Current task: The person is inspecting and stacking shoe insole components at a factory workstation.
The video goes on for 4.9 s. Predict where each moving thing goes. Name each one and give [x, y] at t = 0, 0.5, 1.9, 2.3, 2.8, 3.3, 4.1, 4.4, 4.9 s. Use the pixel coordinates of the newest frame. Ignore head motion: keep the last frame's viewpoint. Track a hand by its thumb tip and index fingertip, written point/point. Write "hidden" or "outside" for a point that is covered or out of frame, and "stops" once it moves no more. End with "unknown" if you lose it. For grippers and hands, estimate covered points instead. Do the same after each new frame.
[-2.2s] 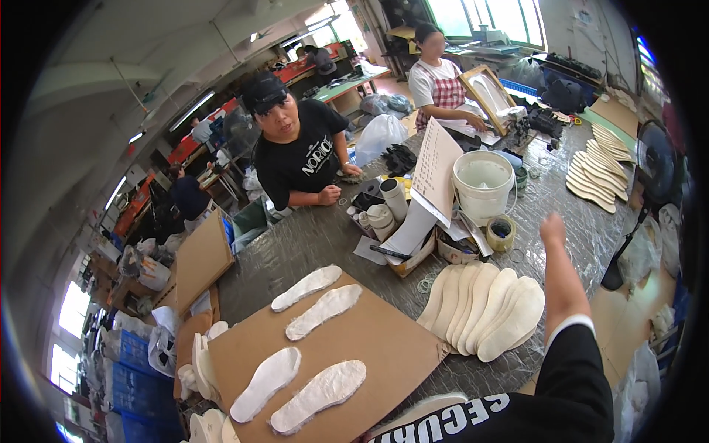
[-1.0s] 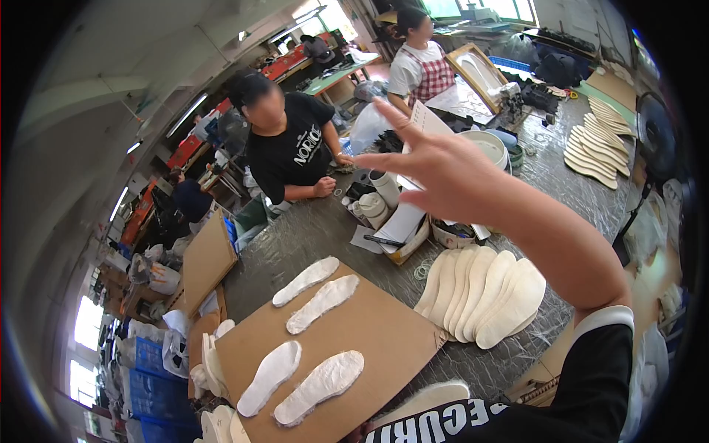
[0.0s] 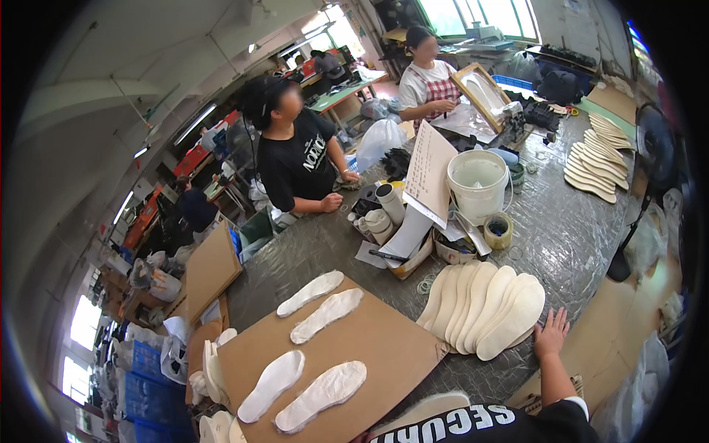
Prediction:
cream insole with white fur backing: [421, 410] [421, 410] [421, 410] [421, 410] [421, 410] [421, 410] [418, 422] [433, 417] [443, 410]
left hand: [372, 422]/[368, 424] [369, 423]/[366, 425] [368, 429]/[366, 435] [364, 428]/[365, 434] [367, 428]/[368, 434] [367, 429]/[368, 434] [368, 436]/[368, 430] [376, 438]/[381, 430] [386, 438]/[393, 429]

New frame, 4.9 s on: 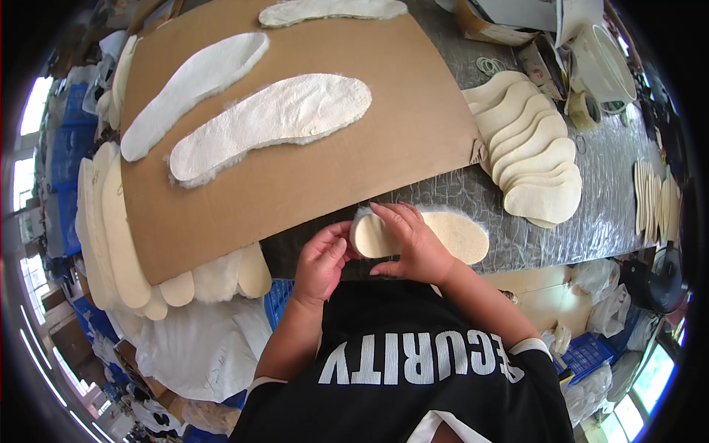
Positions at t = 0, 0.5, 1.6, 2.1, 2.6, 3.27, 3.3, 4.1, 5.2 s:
cream insole with white fur backing: [427, 234] [428, 240] [382, 246] [399, 277] [412, 281] [427, 270] [430, 269] [423, 235] [418, 248]
left hand: [338, 237]/[351, 223] [382, 237]/[386, 245] [363, 240]/[366, 218] [389, 286]/[396, 253] [411, 291]/[420, 267] [425, 278]/[430, 267] [423, 275]/[429, 265] [430, 263]/[446, 255] [443, 245]/[448, 264]
right hand: [377, 272]/[375, 207] [396, 283]/[397, 216] [419, 289]/[404, 248] [430, 294]/[427, 276] [442, 294]/[441, 281] [474, 300]/[474, 270] [475, 302]/[475, 267] [469, 273]/[482, 253] [484, 266]/[493, 233]

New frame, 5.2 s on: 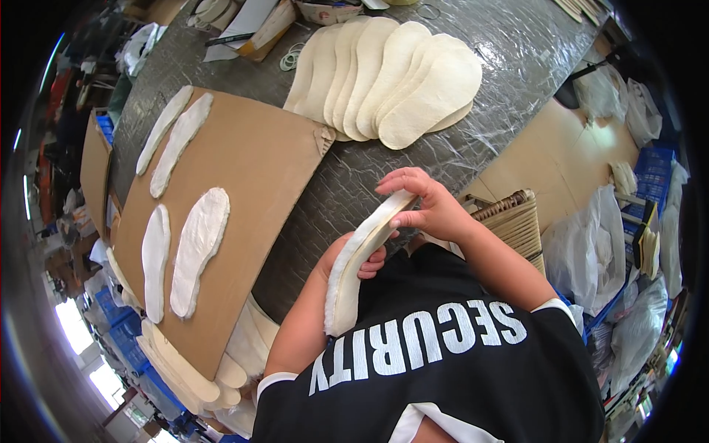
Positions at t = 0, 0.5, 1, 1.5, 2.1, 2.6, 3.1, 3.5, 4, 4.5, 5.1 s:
cream insole with white fur backing: [360, 244] [373, 262] [377, 238] [387, 243] [393, 250] [390, 249] [387, 247] [384, 250] [379, 254] [382, 259] [366, 261]
left hand: [368, 228]/[394, 236] [396, 234]/[403, 250] [366, 260]/[358, 238] [372, 249]/[369, 240] [372, 259]/[375, 253] [371, 253]/[370, 246] [372, 251]/[371, 245] [372, 248]/[369, 245] [373, 258]/[366, 244] [376, 261]/[372, 255] [357, 273]/[350, 256]
right hand: [389, 227]/[380, 189] [387, 248]/[388, 238] [396, 222]/[401, 214] [397, 234]/[394, 217] [393, 240]/[397, 239] [383, 250]/[387, 240] [395, 256]/[391, 237] [390, 252]/[394, 241] [387, 253]/[393, 246] [386, 255]/[390, 249] [379, 256]/[379, 243]

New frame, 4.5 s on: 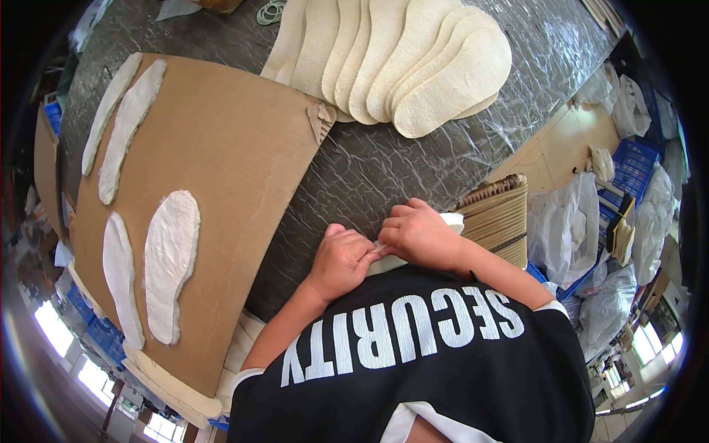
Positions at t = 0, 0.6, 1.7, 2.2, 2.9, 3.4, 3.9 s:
cream insole with white fur backing: [382, 257] [365, 259] [382, 242] [408, 244] [375, 217] [206, 342] [151, 404]
left hand: [376, 259]/[371, 252] [355, 271]/[345, 252] [337, 259]/[329, 240] [403, 231]/[398, 222] [370, 254]/[350, 213] [242, 370]/[200, 363] [168, 389]/[152, 399]
right hand: [387, 252]/[392, 245] [380, 255]/[380, 240] [420, 216]/[421, 200] [417, 228]/[418, 218] [382, 228]/[369, 182] [434, 190]/[427, 171] [408, 197]/[402, 188]

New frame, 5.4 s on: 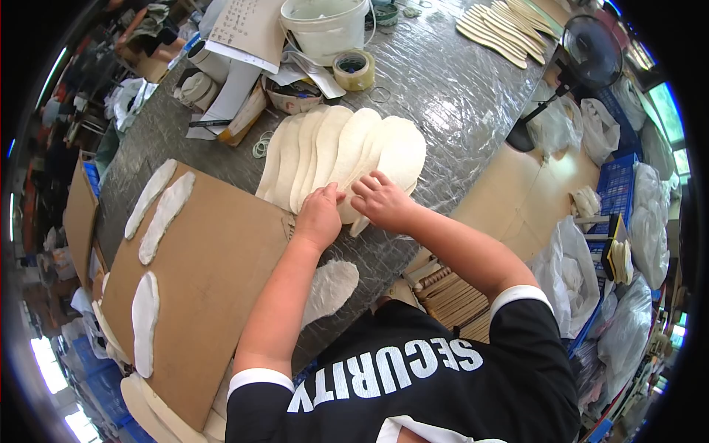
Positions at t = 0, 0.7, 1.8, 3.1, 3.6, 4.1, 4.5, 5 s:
white fur insole layer: [321, 295] [321, 295] [330, 270] [323, 269] [323, 270] [311, 281] stops
cream felt insole: [388, 168] [394, 256] [318, 299] [323, 293] stops
left hand: [335, 200]/[335, 185] [338, 218]/[377, 220] [307, 341]/[289, 291] [304, 332]/[294, 286] [305, 332]/[295, 284] [315, 332]/[301, 289] [318, 331]/[305, 287] [317, 328]/[304, 282]
right hand: [368, 208]/[360, 204] [388, 322]/[387, 319] [365, 283]/[352, 269] [366, 287]/[348, 273] [366, 288]/[350, 278] [369, 294]/[360, 277] [375, 296]/[363, 276] unknown

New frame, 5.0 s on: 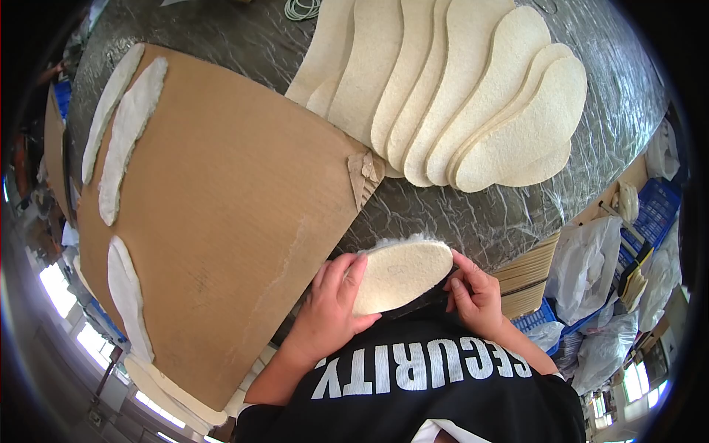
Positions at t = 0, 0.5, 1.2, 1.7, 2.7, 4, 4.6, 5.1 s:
white fur insole layer: [374, 248] [389, 231] [389, 231] [362, 258] [372, 270] [375, 292] [380, 290] [385, 287]
cream felt insole: [397, 277] [406, 263] [406, 254] [410, 267] [418, 297] [417, 300] [419, 298] [424, 294]
left hand: [370, 317]/[364, 257] [378, 306]/[369, 242] [372, 291]/[361, 229] [359, 299]/[343, 264] [345, 282]/[352, 278] [351, 296]/[358, 295] [355, 299]/[363, 301] [364, 299]/[371, 300]

